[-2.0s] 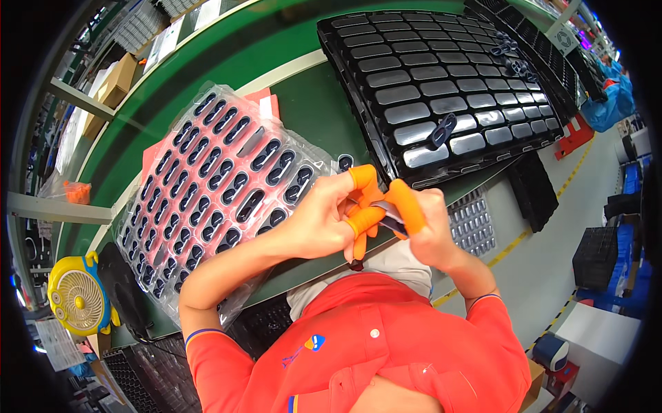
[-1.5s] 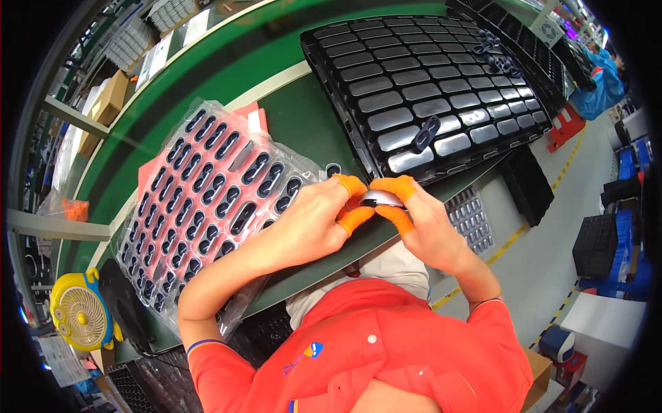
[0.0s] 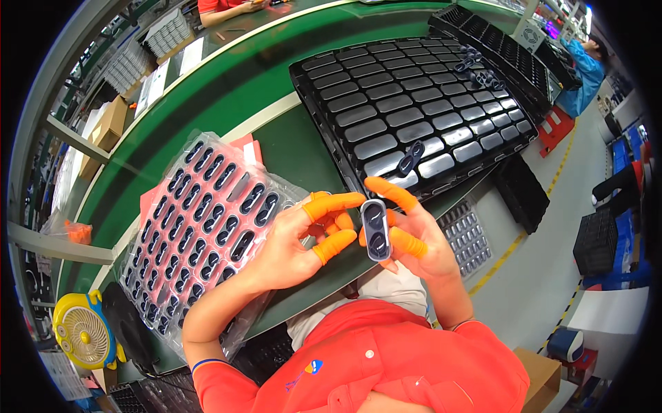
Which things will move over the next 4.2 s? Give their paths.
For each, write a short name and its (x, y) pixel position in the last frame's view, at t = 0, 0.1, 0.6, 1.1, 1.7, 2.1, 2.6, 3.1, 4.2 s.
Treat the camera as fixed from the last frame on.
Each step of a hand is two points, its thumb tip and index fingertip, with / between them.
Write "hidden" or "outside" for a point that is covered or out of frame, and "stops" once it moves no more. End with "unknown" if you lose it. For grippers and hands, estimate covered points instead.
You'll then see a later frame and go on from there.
silver case lid with dark insert: (375, 229) (382, 223) (377, 226) (357, 234) (371, 223) (375, 233) (286, 251) (171, 340) hidden
dark blue oval insert: (411, 158) (411, 158) (411, 158) (411, 158) (411, 158) (411, 158) (411, 158) (420, 151) (350, 197)
silver oval lid shell: hidden hidden hidden hidden hidden hidden hidden (191, 352) (312, 212)
left hand: (348, 242)/(358, 205) (350, 242)/(358, 203) (362, 253)/(366, 212) (353, 247)/(357, 218) (362, 242)/(361, 213) (361, 252)/(363, 217) (278, 272)/(278, 239) (178, 349)/(162, 336) (308, 223)/(312, 180)
right hand: (391, 233)/(368, 198) (396, 230)/(382, 185) (384, 243)/(398, 193) (372, 236)/(371, 211) (383, 224)/(378, 208) (389, 231)/(383, 217) (433, 153)/(441, 131) (435, 143)/(436, 124) (361, 201)/(359, 180)

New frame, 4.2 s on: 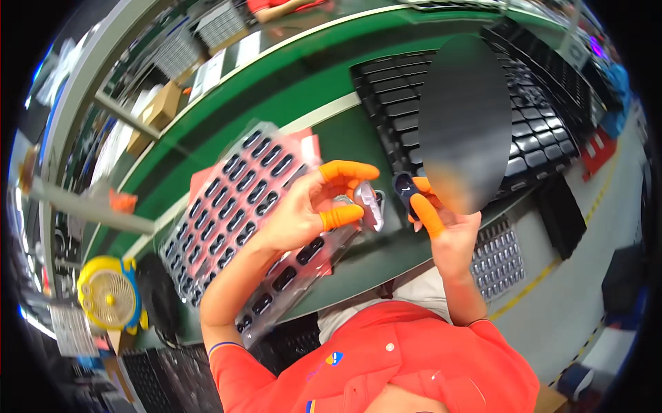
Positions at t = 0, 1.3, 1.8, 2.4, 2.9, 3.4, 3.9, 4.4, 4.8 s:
dark blue oval insert: (408, 194) (412, 197) (405, 203) (405, 214) (405, 221) (405, 217) (406, 212) (417, 216) (404, 242)
silver oval lid shell: (368, 205) (405, 217) (397, 215) (401, 222) (402, 221) (399, 234) (408, 220) (418, 224) (405, 247)
left hand: (364, 214)/(371, 176) (390, 226)/(398, 195) (391, 224)/(395, 191) (390, 233)/(397, 200) (390, 234)/(393, 208) (392, 242)/(397, 225) (389, 223)/(400, 204) (392, 225)/(399, 216) (398, 229)/(402, 218)
right hand: (414, 201)/(414, 182) (423, 209)/(426, 196) (418, 214)/(419, 199) (417, 223)/(419, 209) (408, 230)/(413, 206) (403, 236)/(405, 216) (424, 215)/(420, 201) (424, 231)/(413, 199) (403, 237)/(391, 228)

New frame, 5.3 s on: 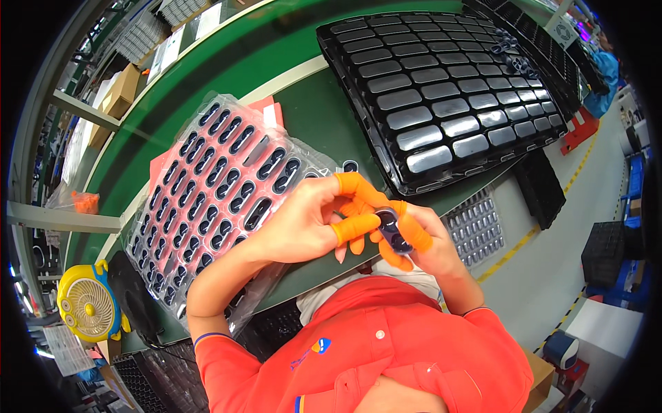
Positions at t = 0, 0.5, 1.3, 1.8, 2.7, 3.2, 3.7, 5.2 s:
dark blue oval insert: (393, 230) (386, 228) (390, 221) (270, 260) hidden hidden hidden hidden
silver oval lid shell: (393, 230) (385, 226) (390, 221) (272, 259) hidden hidden hidden hidden
silver oval lid shell: hidden hidden hidden hidden hidden (176, 276) (332, 163) (355, 156)
left hand: (377, 219)/(380, 211) (379, 215)/(382, 200) (374, 216)/(385, 188) (271, 282)/(261, 243) (213, 340)/(201, 329) (171, 280)/(152, 247) (325, 165)/(331, 117) (338, 150)/(350, 122)
right hand: (401, 213)/(371, 226) (391, 206)/(379, 225) (409, 189)/(363, 211) (332, 257)/(325, 211) (372, 214)/(362, 202) (532, 77)/(528, 59) (496, 81)/(498, 69) (433, 128)/(416, 96)

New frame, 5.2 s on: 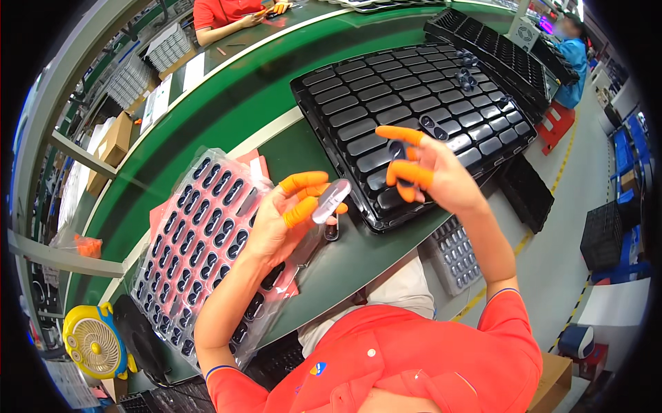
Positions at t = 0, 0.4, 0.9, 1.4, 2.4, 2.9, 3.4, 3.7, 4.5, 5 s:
silver oval lid shell: (331, 201) (332, 213) (349, 222) (358, 218) (358, 227) (349, 228) (355, 229) (348, 232) (349, 217) (364, 222)
dark blue oval insert: (397, 152) (378, 193) (376, 189) (358, 208) (358, 225) hidden hidden hidden hidden (364, 221)
left hand: (314, 199)/(324, 172) (330, 222)/(332, 172) (344, 235)/(346, 200) (346, 231)/(348, 200) (348, 241)/(352, 209) (344, 237)/(344, 219) (352, 241)/(347, 227) (349, 240)/(348, 225) (338, 228)/(339, 212) (343, 239)/(352, 215)
right hand: (396, 167)/(380, 139) (378, 201)/(365, 166) (391, 185)/(389, 170) (378, 207)/(379, 193) (375, 226)/(377, 208) (359, 234)/(357, 213) (371, 231)/(361, 214) (360, 232)/(354, 216) (363, 219)/(351, 200) (370, 222)/(361, 207)

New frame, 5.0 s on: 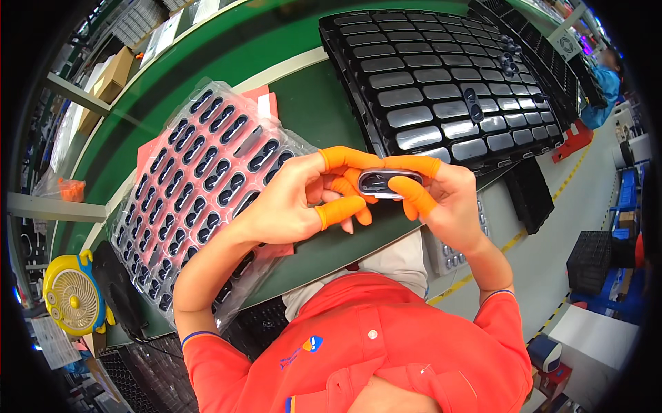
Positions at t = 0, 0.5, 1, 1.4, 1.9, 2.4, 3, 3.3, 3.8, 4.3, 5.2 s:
silver oval lid shell: (389, 184) (385, 190) (387, 215) (386, 207) (371, 184) (374, 176) (373, 181) (383, 188) (397, 198) (392, 188) (379, 188)
dark blue oval insert: (389, 183) (385, 188) (387, 212) (385, 202) hidden hidden (373, 187) (383, 188) (397, 197) (390, 192) (378, 190)
left hand: (362, 200)/(376, 174) (365, 189)/(375, 168) (389, 223)/(388, 211) (386, 215)/(381, 199) (361, 196)/(366, 171) (370, 190)/(373, 174) (368, 187)/(373, 174) (378, 192)/(389, 176) (373, 205)/(396, 173) (368, 194)/(388, 167) (376, 195)/(379, 176)
right hand: (394, 186)/(387, 166) (397, 176)/(388, 173) (391, 204)/(387, 193) (378, 196)/(376, 177) (384, 190)/(382, 164) (389, 177)/(384, 158) (390, 182)/(382, 162) (401, 185)/(394, 160) (417, 194)/(415, 170) (398, 196)/(401, 172) (394, 197)/(391, 172)

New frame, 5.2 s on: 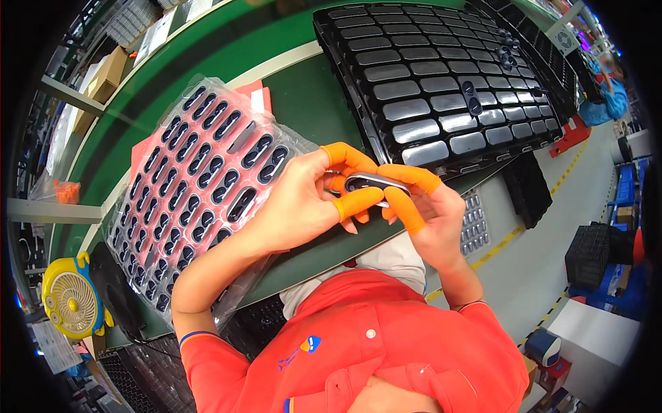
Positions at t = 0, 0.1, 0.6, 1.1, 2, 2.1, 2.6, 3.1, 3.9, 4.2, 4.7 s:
silver oval lid shell: (375, 184) (374, 185) (375, 187) (391, 204) (395, 209) (397, 212) (405, 203) (388, 218) (395, 190) (398, 203) (371, 200)
dark blue oval insert: (374, 186) (373, 191) (375, 187) (391, 204) (395, 209) (397, 212) (405, 203) (387, 224) (395, 192) (398, 204) (370, 205)
left hand: (372, 191)/(375, 171) (372, 196)/(369, 175) (369, 201)/(374, 173) (372, 225)/(382, 180) (368, 223)/(381, 187) (369, 223)/(386, 194) (366, 204)/(376, 168) (370, 214)/(380, 198) (368, 209)/(376, 167) (366, 220)/(382, 177) (372, 217)/(371, 188)
right hand: (390, 193)/(387, 167) (390, 190)/(386, 167) (391, 183)/(389, 159) (390, 226)/(406, 177) (392, 241)/(408, 185) (393, 242)/(407, 183) (413, 204)/(387, 189) (395, 207)/(389, 203) (434, 199)/(405, 167) (429, 210)/(411, 173) (398, 207)/(390, 177)

